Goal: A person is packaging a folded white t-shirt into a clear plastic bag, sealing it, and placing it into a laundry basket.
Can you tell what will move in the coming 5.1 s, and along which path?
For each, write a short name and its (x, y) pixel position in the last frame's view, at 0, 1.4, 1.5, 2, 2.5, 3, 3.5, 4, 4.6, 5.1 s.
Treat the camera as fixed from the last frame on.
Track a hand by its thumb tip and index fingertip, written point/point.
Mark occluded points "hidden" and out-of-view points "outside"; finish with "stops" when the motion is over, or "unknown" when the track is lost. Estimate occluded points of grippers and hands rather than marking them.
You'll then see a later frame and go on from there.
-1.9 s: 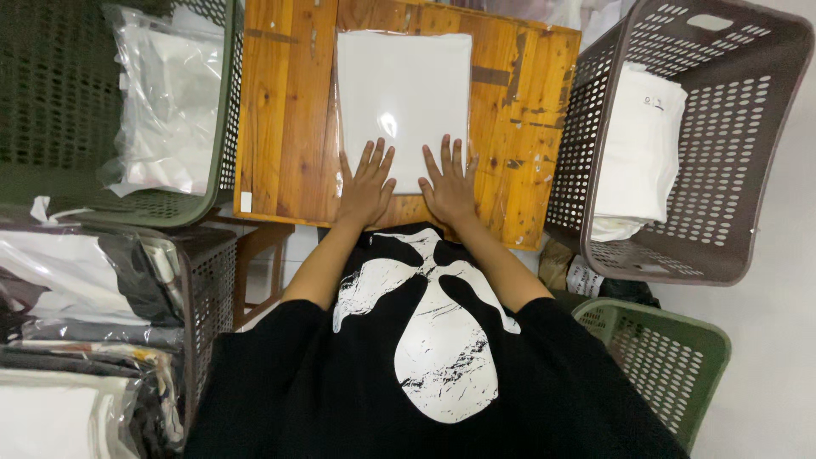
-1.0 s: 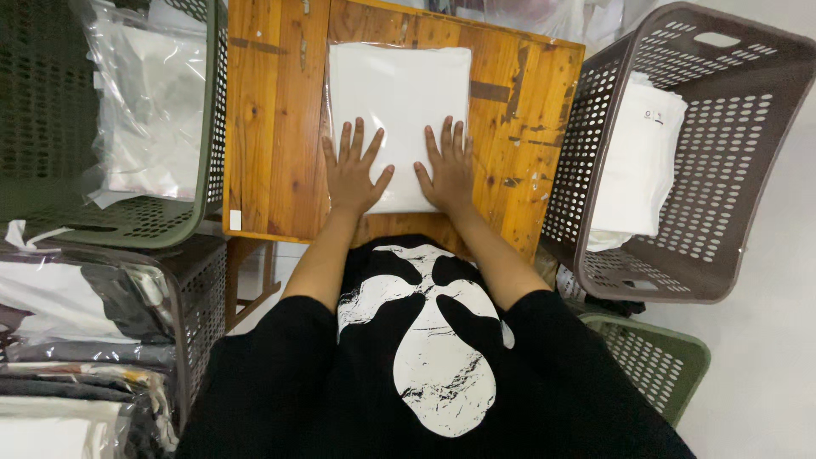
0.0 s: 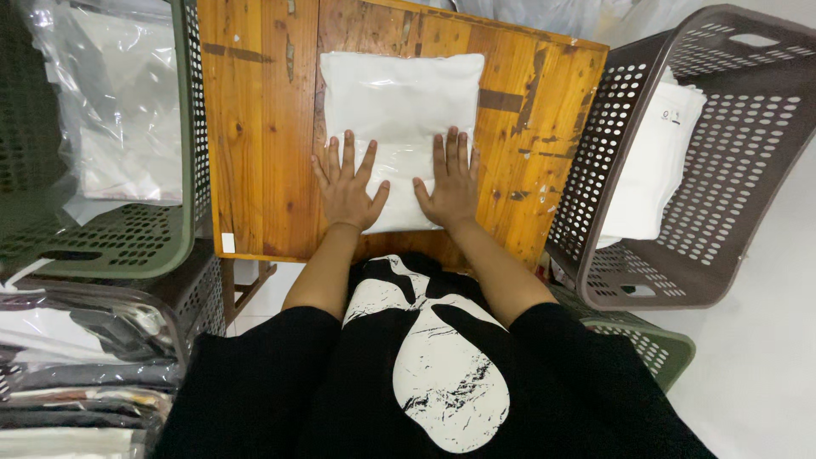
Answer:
folded white t-shirt in clear plastic bag: (400, 140) (400, 140) (400, 140) (400, 140) (400, 140) (400, 140) (400, 140) (399, 151) (400, 186) (392, 183)
left hand: (387, 182)/(375, 142) (404, 146)/(379, 96) (405, 148)/(380, 96) (407, 149)/(382, 94) (394, 112)/(380, 67) (404, 114)/(378, 63) (393, 116)/(366, 63) (389, 114)/(368, 69) (312, 188)/(302, 169) (322, 185)/(314, 171)
right hand: (415, 180)/(437, 137) (410, 142)/(426, 92) (411, 142)/(426, 92) (413, 142)/(425, 93) (417, 116)/(430, 72) (411, 116)/(420, 71) (415, 126)/(431, 79) (389, 226)/(397, 189) (440, 252)/(463, 224) (461, 200)/(466, 202)

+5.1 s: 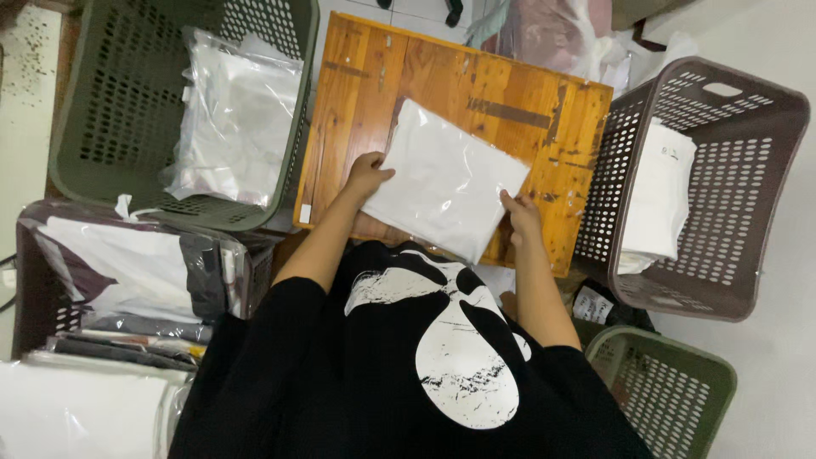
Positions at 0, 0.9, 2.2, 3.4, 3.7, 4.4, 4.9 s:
folded white t-shirt in clear plastic bag: (445, 181) (421, 158) (342, 195) (156, 227) (137, 260) (154, 243) (159, 242)
left hand: (393, 170)/(387, 160) (362, 170)/(352, 168) (284, 247)/(280, 244) (96, 295)/(70, 301) (60, 319)/outside (56, 294)/(25, 260) (62, 298)/(26, 263)
right hand: (506, 190)/(508, 194) (484, 180)/(492, 180) (413, 163)/(414, 164) (210, 185)/(213, 148) (177, 202)/(147, 145) (174, 214)/(143, 162) (178, 215)/(147, 165)

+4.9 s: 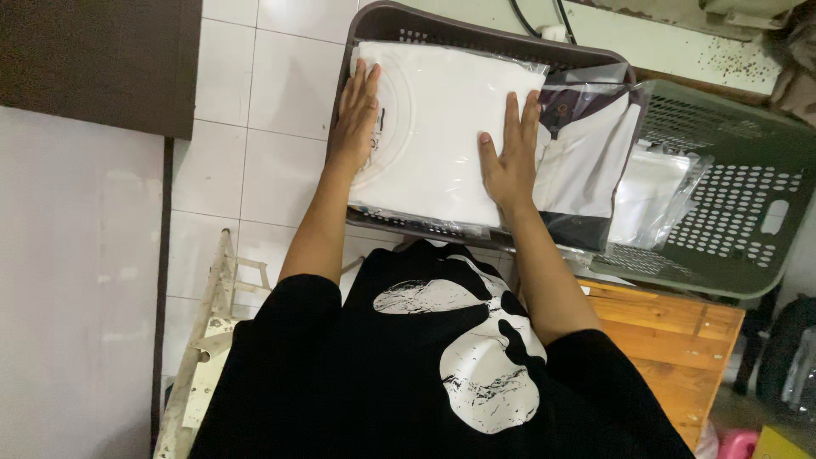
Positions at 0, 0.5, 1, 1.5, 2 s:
left hand: (372, 100)/(375, 65) (385, 61)/(376, 24) (382, 59)/(381, 36) (388, 66)/(379, 34) (383, 121)/(367, 79)
right hand: (487, 132)/(514, 94) (501, 94)/(535, 59) (498, 98)/(524, 65) (500, 102)/(530, 66) (495, 151)/(515, 114)

